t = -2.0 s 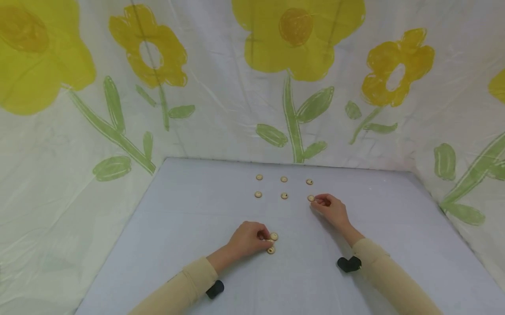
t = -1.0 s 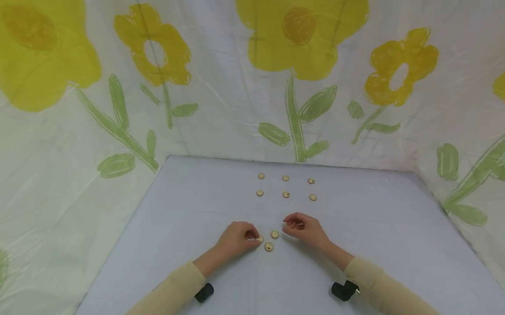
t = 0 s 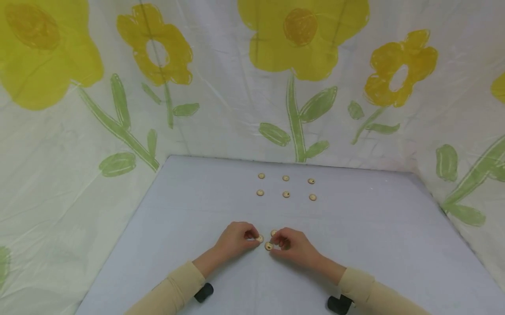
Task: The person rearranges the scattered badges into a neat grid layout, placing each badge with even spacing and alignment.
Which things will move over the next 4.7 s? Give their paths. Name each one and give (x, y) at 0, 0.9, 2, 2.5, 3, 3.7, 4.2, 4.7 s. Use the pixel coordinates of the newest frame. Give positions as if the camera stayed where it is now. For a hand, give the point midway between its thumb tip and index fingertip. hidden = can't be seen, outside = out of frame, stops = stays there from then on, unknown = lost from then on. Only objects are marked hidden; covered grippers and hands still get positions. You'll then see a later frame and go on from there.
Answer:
round wooden badge with dark mark: (268, 247) (268, 247) (275, 238) (277, 227) (273, 217) (263, 211) stops
right hand: (268, 247) (266, 248) (272, 240) (274, 227) (270, 217) (260, 211) (256, 211) (255, 211)

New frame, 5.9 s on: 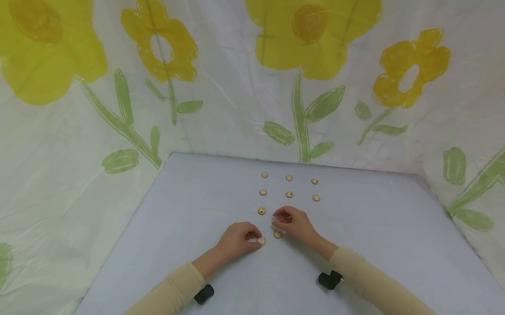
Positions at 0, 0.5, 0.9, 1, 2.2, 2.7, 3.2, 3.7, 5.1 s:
round pale wooden badge: (277, 234) (277, 234) (277, 234) (277, 234) (279, 230) (285, 220) (290, 215) stops
right hand: (271, 220) (274, 227) (275, 232) (276, 233) (276, 231) (282, 221) (287, 216) (288, 215) (293, 220)

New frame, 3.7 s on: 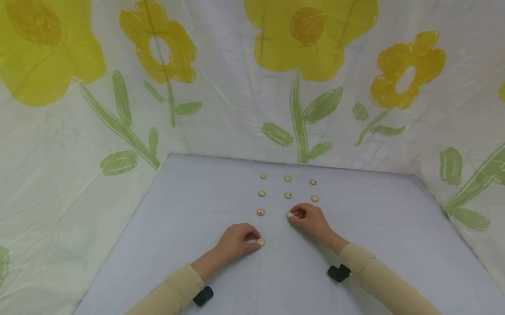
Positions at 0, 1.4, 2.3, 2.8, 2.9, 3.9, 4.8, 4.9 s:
round pale wooden badge: (260, 242) (261, 241) (261, 241) (261, 241) (261, 241) (261, 241) (270, 240) (274, 239)
left hand: (257, 242) (258, 242) (258, 241) (258, 241) (258, 242) (259, 243) (267, 240) (271, 238)
right hand: (287, 216) (292, 220) (294, 235) (298, 245) (298, 247) (304, 269) stops

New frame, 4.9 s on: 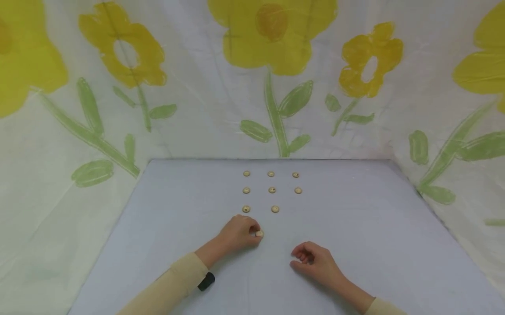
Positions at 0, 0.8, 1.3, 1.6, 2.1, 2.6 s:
round pale wooden badge: (260, 234) (282, 221) (293, 213) (299, 210) (303, 209) (304, 209)
left hand: (257, 234) (279, 221) (289, 213) (294, 210) (298, 209) (300, 209)

